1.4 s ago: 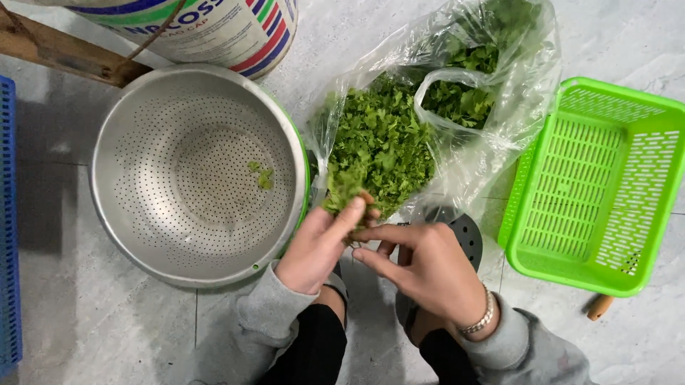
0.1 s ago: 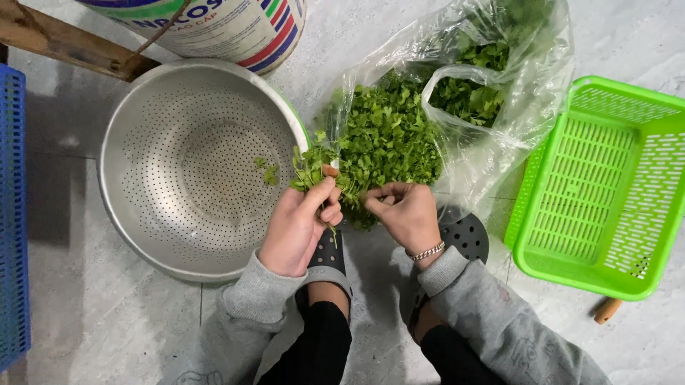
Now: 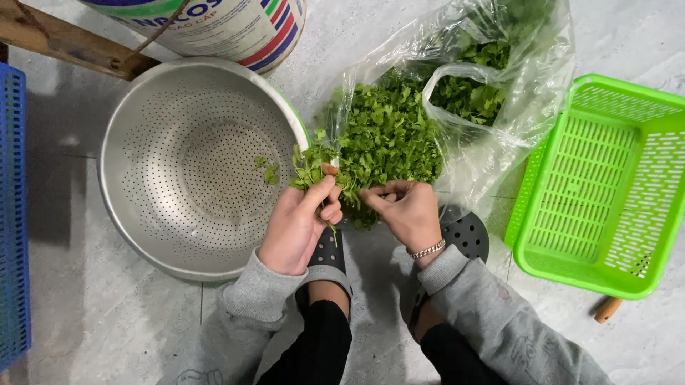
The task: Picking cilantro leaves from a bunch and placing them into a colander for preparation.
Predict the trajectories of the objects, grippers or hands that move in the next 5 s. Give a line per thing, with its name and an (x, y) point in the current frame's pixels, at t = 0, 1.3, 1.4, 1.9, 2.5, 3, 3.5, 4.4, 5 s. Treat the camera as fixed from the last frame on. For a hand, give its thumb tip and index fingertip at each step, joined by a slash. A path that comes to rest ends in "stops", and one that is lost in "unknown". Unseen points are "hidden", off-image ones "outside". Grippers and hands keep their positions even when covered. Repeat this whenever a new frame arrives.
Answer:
small cilantro bunch: (314, 170) (339, 184) (343, 185) (342, 182) (342, 179) (339, 180) (344, 180) (235, 156) (255, 162)
left hand: (331, 177)/(339, 172) (366, 203)/(366, 194) (373, 204)/(372, 193) (385, 197)/(379, 182) (388, 196)/(373, 179) (387, 196)/(369, 181) (384, 192)/(367, 178) (286, 171)/(267, 157) (256, 155)/(275, 148)
right hand: (367, 196)/(374, 201) (407, 213)/(409, 211) (406, 217)/(406, 216) (404, 218)/(401, 214) (405, 214)/(404, 209) (409, 209)/(407, 202) (402, 217)/(395, 208) (409, 188)/(406, 178) (378, 137)/(402, 121)

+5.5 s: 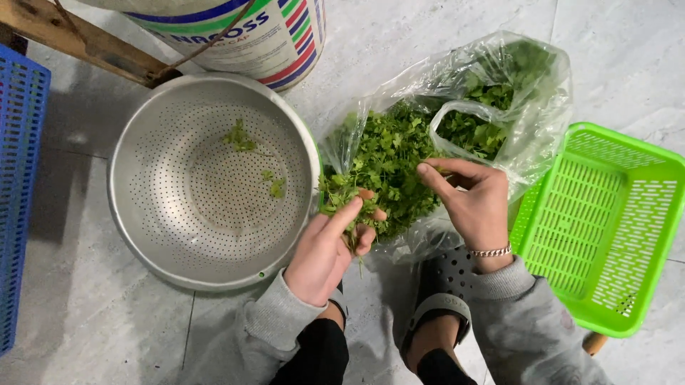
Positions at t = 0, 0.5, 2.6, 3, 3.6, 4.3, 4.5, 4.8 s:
small cilantro bunch: (345, 201) (351, 201) (372, 200) (392, 251) (371, 259) (376, 228) (371, 224) (370, 220)
left hand: (355, 199)/(374, 197) (366, 208)/(381, 203) (398, 227)/(394, 202) (417, 277)/(401, 269) (400, 294)/(388, 282) (387, 215)/(395, 239) (381, 202)/(387, 232) (381, 197)/(387, 215)

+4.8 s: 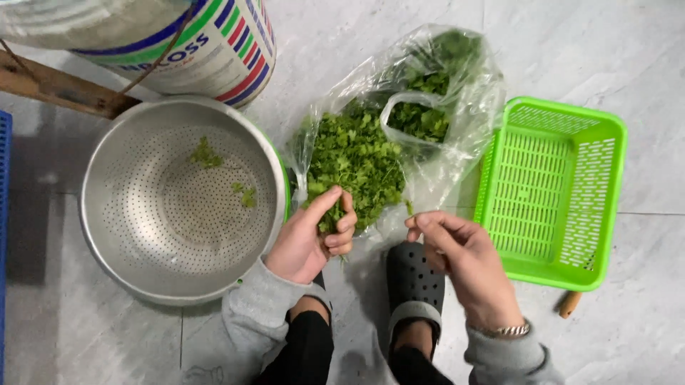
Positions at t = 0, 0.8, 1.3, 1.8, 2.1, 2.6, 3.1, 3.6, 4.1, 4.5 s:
small cilantro bunch: (332, 214) (357, 228) (335, 216) (374, 213) (388, 216) (396, 216) (435, 218) (568, 218) (501, 212) (500, 200)
left hand: (339, 191)/(348, 207) (354, 241)/(371, 235) (338, 217)/(363, 201) (365, 213)/(395, 197) (390, 230)/(400, 199) (397, 237)/(411, 196) (428, 238)/(415, 217) (434, 244)/(446, 235) (431, 268)/(443, 267) (432, 268)/(439, 267)
right hand: (422, 221)/(410, 223) (363, 252)/(352, 238) (380, 239)/(379, 226) (363, 254)/(389, 228) (379, 259)/(384, 244) (391, 258)/(388, 241) (413, 258)/(412, 249) (542, 246)/(531, 242) (487, 248)/(493, 240) (493, 252)/(498, 246)

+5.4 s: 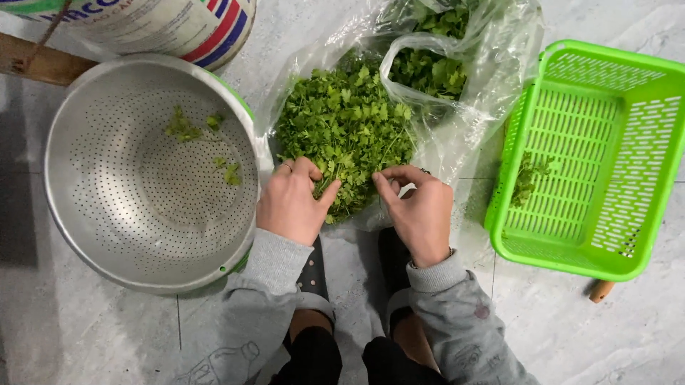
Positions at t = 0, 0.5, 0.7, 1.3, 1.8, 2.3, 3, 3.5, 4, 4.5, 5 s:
long-stemmed cilantro sprig: hidden (396, 171) (434, 182) (583, 168) (535, 154) stops
leafy cilantro sprig: hidden hidden hidden hidden (359, 192) (368, 193) (366, 192) (379, 208) (392, 207) (388, 204) (400, 203)
left hand: (334, 186)/(314, 181) (328, 188)/(319, 189) (327, 185)/(322, 187) (318, 189)/(314, 187) (356, 204)/(356, 205) (363, 215)/(364, 213) (370, 220)/(367, 202) (382, 226)/(374, 208) (378, 221)/(373, 212) (374, 224)/(367, 215) (392, 231)/(389, 224)
right hand: (381, 176)/(382, 177) (420, 199)/(412, 201) (440, 198)/(423, 197) (574, 195)/(568, 193) (402, 216)/(401, 207) (378, 212)/(376, 211) (376, 217)/(375, 212) (384, 236)/(388, 228) (405, 227)/(402, 229) (395, 235)/(396, 228) (398, 238)/(401, 228)

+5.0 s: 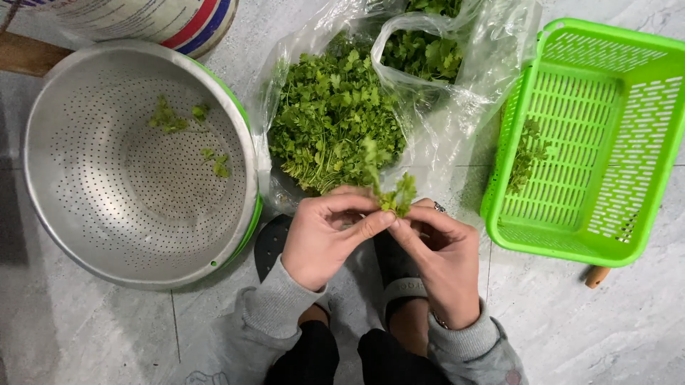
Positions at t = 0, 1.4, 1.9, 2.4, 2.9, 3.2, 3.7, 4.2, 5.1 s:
thin cilantro stem: hidden hidden (310, 169) (317, 171) (335, 180) (357, 196) (355, 198) (237, 173) (201, 156)
left hand: (384, 222)/(381, 215) (301, 166)/(298, 157) (306, 176)/(301, 164) (306, 184)/(306, 176) (297, 184)/(302, 173) (324, 197)/(320, 174) (332, 196)/(333, 189) (211, 187)/(222, 181) (335, 180)/(331, 173)
right hand: (391, 229)/(394, 219) (368, 236)/(361, 217) (346, 208)/(337, 199) (313, 154)/(317, 172) (341, 200)/(339, 201) (364, 215)/(357, 210) (389, 201)/(371, 211) (384, 211)/(367, 211) (358, 212)/(350, 209)

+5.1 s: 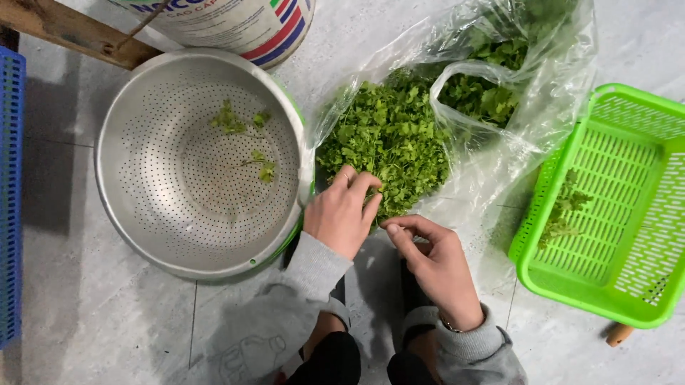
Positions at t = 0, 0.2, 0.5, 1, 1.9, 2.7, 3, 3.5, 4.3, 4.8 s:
cilantro sprig with yellow leaf: hidden hidden (379, 186) (378, 196) (386, 208) (381, 202) (377, 212) (375, 224) (371, 229) (368, 222)
left hand: (374, 198)/(371, 191) (378, 194)/(373, 186) (373, 193)/(367, 192) (374, 204)/(370, 198) (381, 212)/(377, 209) (382, 210)/(367, 201) (372, 217)/(363, 209) (366, 233)/(360, 222) stops
right hand: (393, 231)/(385, 227) (394, 228)/(385, 224) (395, 215)/(389, 201) (404, 196)/(393, 210) (407, 197)/(403, 221) (418, 206)/(408, 221) (418, 205)/(406, 222) (421, 204)/(404, 218) (391, 202)/(391, 219) (395, 207)/(397, 221)

